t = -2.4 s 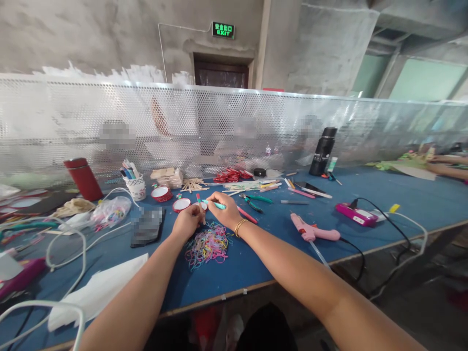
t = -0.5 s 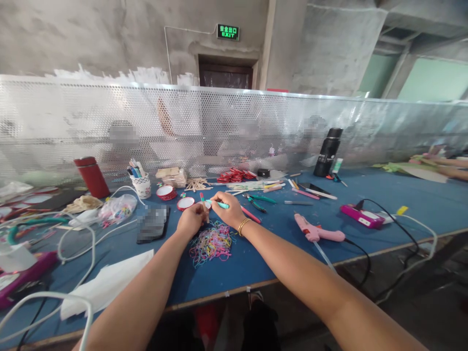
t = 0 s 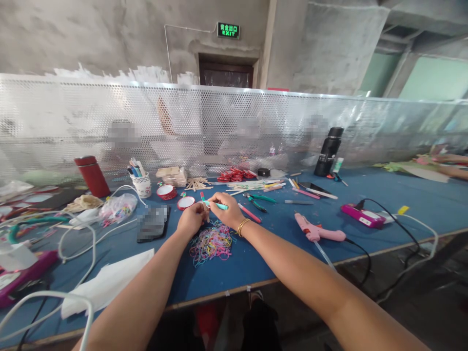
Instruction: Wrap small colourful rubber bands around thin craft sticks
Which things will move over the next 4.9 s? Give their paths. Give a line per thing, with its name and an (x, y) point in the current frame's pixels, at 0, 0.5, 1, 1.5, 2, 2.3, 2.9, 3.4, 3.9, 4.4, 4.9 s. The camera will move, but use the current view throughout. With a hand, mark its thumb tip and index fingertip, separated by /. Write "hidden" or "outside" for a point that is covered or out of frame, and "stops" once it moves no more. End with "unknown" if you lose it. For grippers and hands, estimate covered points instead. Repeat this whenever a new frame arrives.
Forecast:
teal marker: (218, 205) (220, 203) (218, 205) (220, 203) (224, 199) (225, 194) (238, 175) (248, 200) hidden hidden hidden
left hand: (208, 213)/(206, 215) (207, 213)/(207, 213) (208, 212)/(207, 214) (208, 212)/(207, 213) (207, 212)/(208, 212) (207, 210)/(207, 211) (203, 203)/(203, 207) (208, 205)/(208, 209) stops
right hand: (212, 203)/(211, 206) (215, 202)/(214, 204) (211, 204)/(211, 206) (214, 202)/(213, 204) (218, 197)/(217, 196) (220, 194)/(219, 192) (238, 181)/(237, 177) (247, 207)/(248, 209) (245, 211)/(244, 211) (239, 198)/(233, 197) (237, 205)/(239, 206)

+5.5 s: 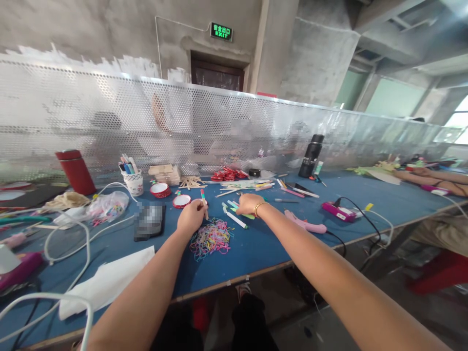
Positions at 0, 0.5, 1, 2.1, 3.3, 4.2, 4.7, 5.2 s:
wooden craft stick with red and teal tip: (204, 201) (207, 204) (205, 203) (202, 197) (190, 186) (199, 194) (206, 199) (205, 201)
light green marker: (244, 213) (220, 201) (230, 200) (219, 209) (187, 251) (221, 179) (219, 195) (218, 198)
white paper tissue: (107, 281) (107, 281) (107, 281) (107, 281) (155, 271) (183, 275) stops
left hand: (207, 206)/(206, 213) (209, 210)/(208, 215) (210, 211)/(208, 214) (208, 199)/(204, 200) (201, 190)/(195, 192) (209, 197)/(205, 198) (214, 206)/(208, 207) (214, 207)/(207, 208)
right hand: (239, 212)/(243, 210) (218, 195)/(214, 193) (221, 195)/(216, 197) (204, 217)/(207, 215) (188, 265)/(181, 255) (218, 177)/(211, 178) (214, 195)/(217, 197) (212, 197)/(216, 201)

